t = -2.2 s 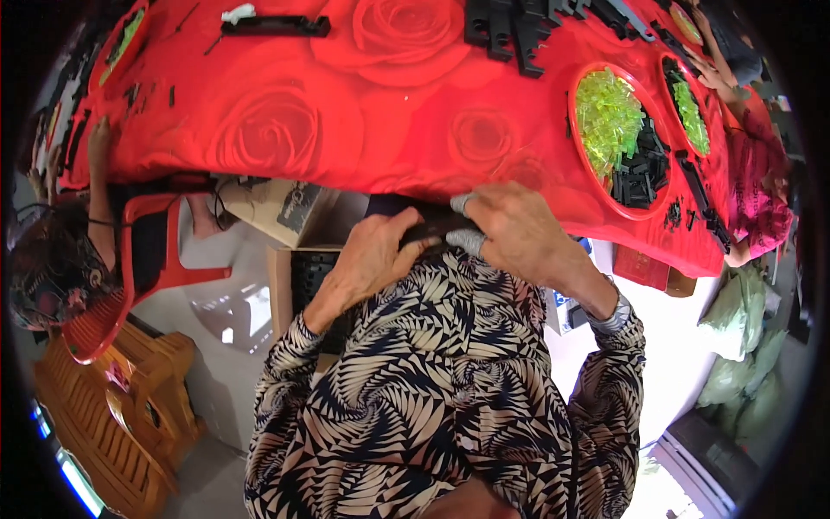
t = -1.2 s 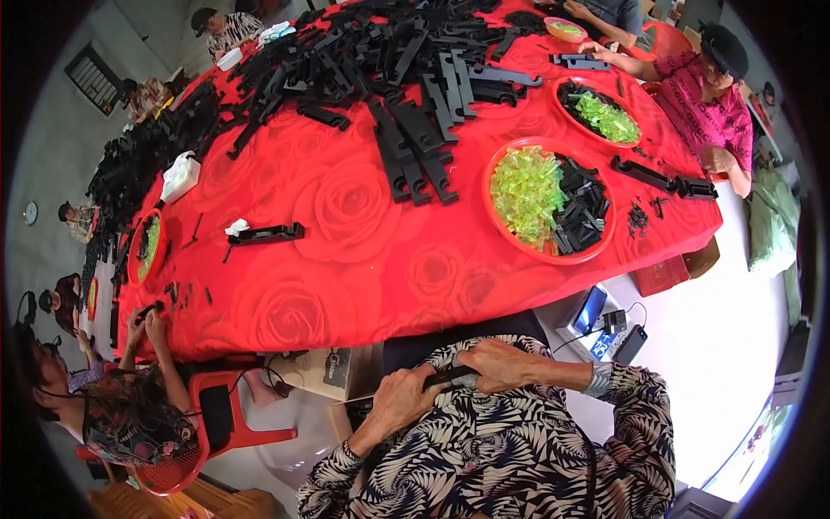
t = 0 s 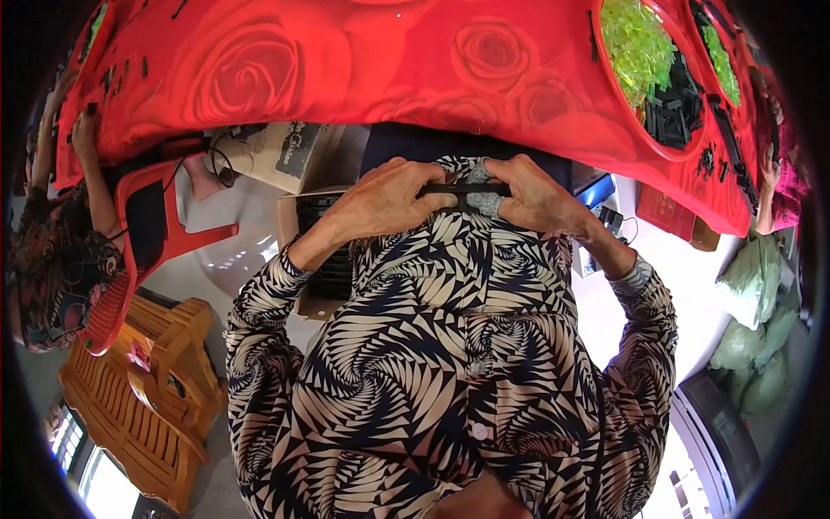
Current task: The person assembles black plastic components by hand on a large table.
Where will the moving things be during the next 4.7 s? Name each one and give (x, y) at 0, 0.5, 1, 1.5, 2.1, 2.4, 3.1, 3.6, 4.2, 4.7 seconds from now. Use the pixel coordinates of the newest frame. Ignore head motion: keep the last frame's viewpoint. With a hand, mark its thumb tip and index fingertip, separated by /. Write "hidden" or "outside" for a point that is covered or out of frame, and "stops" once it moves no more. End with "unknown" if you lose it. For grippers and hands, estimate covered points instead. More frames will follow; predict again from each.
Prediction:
long black plastic component: (462, 188) (463, 190) (467, 195) (458, 184) (460, 189) (460, 187) (458, 192) (445, 129) (441, 61) (459, 72)
left hand: (448, 201)/(436, 194) (443, 203)/(436, 190) (442, 208)/(440, 189) (436, 198)/(436, 179) (444, 205)/(435, 178) (442, 205)/(435, 184) (442, 203)/(440, 186) (431, 160)/(430, 145) (449, 91)/(443, 52) (430, 59)/(465, 52)
right hand: (497, 204)/(479, 181) (491, 207)/(483, 188) (491, 209)/(491, 188) (497, 201)/(487, 179) (494, 203)/(484, 181) (492, 202)/(485, 182) (486, 206)/(485, 184) (557, 74)/(563, 41) (458, 149)/(474, 105) (467, 163)/(475, 117)

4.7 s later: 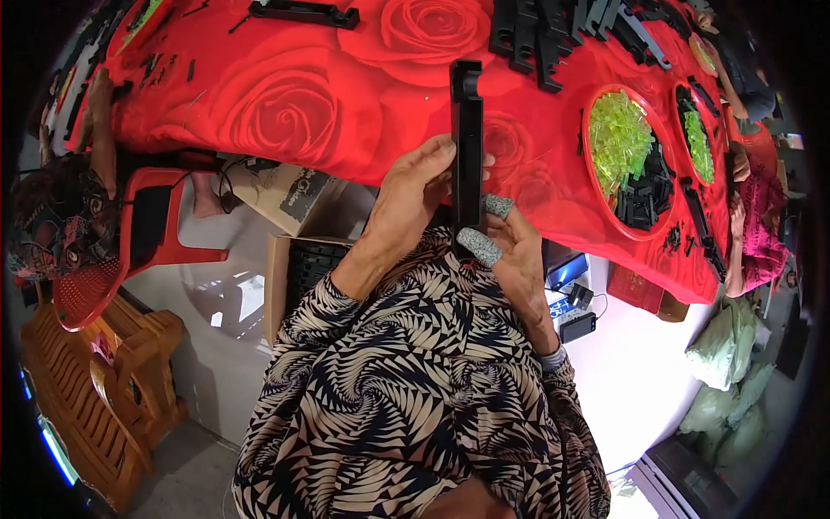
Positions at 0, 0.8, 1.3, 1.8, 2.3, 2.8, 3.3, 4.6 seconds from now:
long black plastic component: (467, 158) (455, 167) (451, 205) (452, 211) (453, 218) (432, 177) (460, 201) (469, 212)
left hand: (448, 145)/(475, 141) (438, 164)/(463, 148) (453, 240)/(463, 198) (457, 246)/(467, 204) (467, 247)/(473, 211) (418, 159)/(448, 145) (454, 177)/(466, 170) (461, 200)/(462, 177)
right hand: (462, 235)/(473, 197) (477, 232)/(485, 203) (474, 241)/(475, 223) (468, 238)/(463, 229) (476, 246)/(465, 234) (501, 243)/(535, 188) (492, 237)/(520, 187) (469, 207)/(481, 166)

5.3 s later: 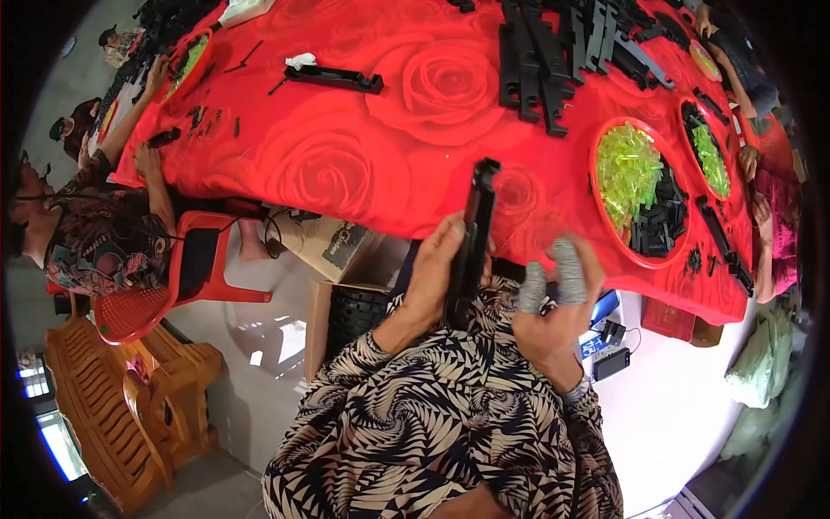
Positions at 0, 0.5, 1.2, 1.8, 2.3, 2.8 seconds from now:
long black plastic component: (472, 244) (451, 224) (487, 261) (490, 271) (486, 257) (490, 249)
left hand: (456, 221)/(479, 216) (453, 240)/(443, 198) (490, 271)/(494, 238) (492, 299)/(497, 251) (492, 294)/(483, 228) (483, 272)/(475, 260)
right hand: (534, 264)/(559, 238) (564, 267)/(599, 225) (520, 254)/(537, 197) (514, 261)/(516, 210) (515, 249)/(518, 203) (512, 253)/(506, 203)

